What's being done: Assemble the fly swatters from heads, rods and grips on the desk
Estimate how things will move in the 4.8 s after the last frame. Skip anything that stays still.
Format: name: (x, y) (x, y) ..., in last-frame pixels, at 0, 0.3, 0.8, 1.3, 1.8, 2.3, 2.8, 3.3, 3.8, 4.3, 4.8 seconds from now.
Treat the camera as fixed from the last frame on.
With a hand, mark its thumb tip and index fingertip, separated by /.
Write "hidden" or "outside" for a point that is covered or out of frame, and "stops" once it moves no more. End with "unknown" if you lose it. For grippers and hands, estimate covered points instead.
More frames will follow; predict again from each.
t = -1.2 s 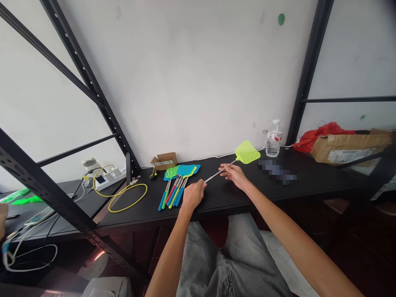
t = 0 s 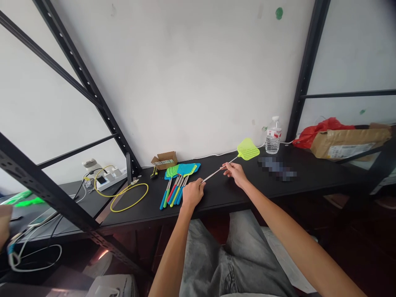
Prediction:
left hand: (204, 183)/(203, 185) (207, 184)/(205, 183) (207, 182)/(207, 181) (206, 181)/(205, 183) (203, 181)/(203, 183) (208, 184)/(207, 180) (208, 182)/(207, 180) (207, 181)/(207, 180) (201, 179)/(202, 178) (194, 178)/(196, 177) (173, 183)/(175, 181)
right hand: (225, 162)/(223, 166) (218, 172)/(215, 173) (218, 171)/(216, 173) (222, 165)/(220, 168) (225, 163)/(222, 166) (218, 172)/(215, 172) (219, 168)/(217, 173) (221, 164)/(220, 171) (225, 162)/(223, 168) (233, 158)/(230, 165) (233, 158)/(230, 164)

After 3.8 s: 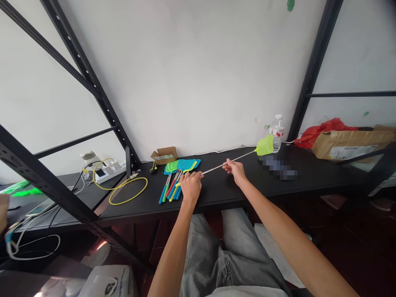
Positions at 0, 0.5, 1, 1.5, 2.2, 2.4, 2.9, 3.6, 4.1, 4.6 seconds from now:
lime-yellow telescopic fly swatter: (228, 163) (227, 164) (220, 164) (211, 166) (204, 170) (197, 171) (195, 170) (185, 172) (196, 173) (229, 161)
left hand: (202, 175)/(202, 174) (194, 174)/(196, 173) (173, 178)/(175, 176) (158, 183)/(161, 181) (149, 190)/(152, 187) (144, 190)/(146, 187) (147, 190)/(149, 186) (135, 198)/(139, 193) (145, 192)/(151, 189) (189, 174)/(195, 170)
right hand: (226, 159)/(224, 164) (234, 155)/(231, 162) (234, 155)/(231, 161) (227, 159)/(224, 165) (230, 158)/(228, 161) (230, 158)/(228, 161) (228, 159)/(227, 159) (237, 155)/(238, 160) (236, 155)/(235, 158) (232, 156)/(229, 159)

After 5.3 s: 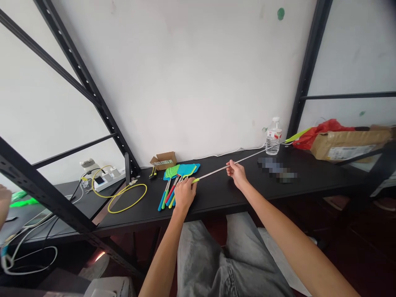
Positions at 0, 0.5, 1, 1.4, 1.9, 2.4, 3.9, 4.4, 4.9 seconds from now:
right hand: (231, 160)/(227, 165) (236, 158)/(229, 165) (235, 159)/(230, 163) (232, 160)/(229, 163) (231, 160)/(229, 165) (232, 161)/(229, 164) (219, 167)/(215, 169) (230, 163)/(228, 164) (224, 165)/(227, 167)

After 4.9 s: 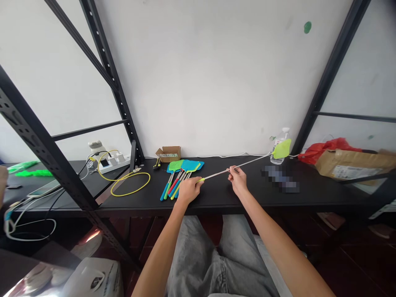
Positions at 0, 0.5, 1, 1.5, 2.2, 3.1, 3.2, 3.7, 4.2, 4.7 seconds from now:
right hand: (230, 166)/(231, 168) (229, 167)/(230, 168) (227, 168)/(228, 170) (222, 171)/(223, 172) (221, 172)/(222, 173) (239, 163)/(237, 164) (240, 162)/(238, 163) (240, 164)/(240, 165) stops

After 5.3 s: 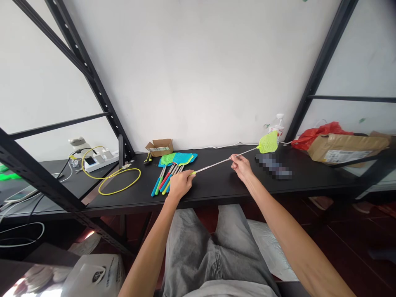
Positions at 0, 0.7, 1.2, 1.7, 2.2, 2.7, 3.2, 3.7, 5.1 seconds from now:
lime-yellow telescopic fly swatter: (228, 159) (225, 162) (224, 163) (219, 162) (220, 160) (220, 158) (220, 158) (221, 160) (210, 164)
right hand: (231, 156)/(233, 157) (223, 160)/(225, 162) (219, 162)/(220, 163) (210, 165)/(211, 167) (215, 161)/(213, 161) (244, 145)/(242, 146) (243, 144)/(243, 144) (241, 148)/(242, 149) (216, 159)/(218, 159)

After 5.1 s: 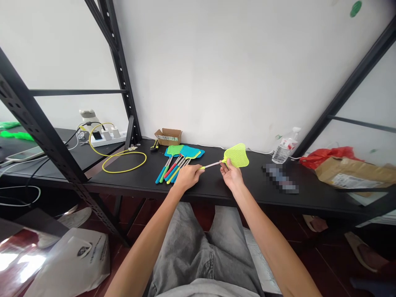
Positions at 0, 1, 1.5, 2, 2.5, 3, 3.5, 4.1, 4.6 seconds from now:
lime-yellow telescopic fly swatter: (219, 163) (232, 159) (242, 166) (242, 167) (245, 168) stops
blue telescopic fly swatter: (184, 162) (184, 162) (184, 162) (184, 162) (184, 162) (183, 158) (201, 147) (216, 159) (216, 160)
left hand: (203, 170)/(203, 170) (202, 167)/(201, 171) (202, 169)/(202, 171) (201, 170)/(201, 172) (187, 159)/(185, 161) (183, 160)/(179, 162) (201, 149)/(198, 151) (217, 163)/(215, 159) (216, 163)/(214, 161)
right hand: (227, 159)/(229, 159) (230, 164)/(228, 166) (244, 172)/(245, 177) (245, 171)/(245, 171) (232, 177)/(227, 177) (232, 177)/(228, 178) (232, 176)/(228, 178) (220, 158)/(217, 161) (218, 158)/(218, 160)

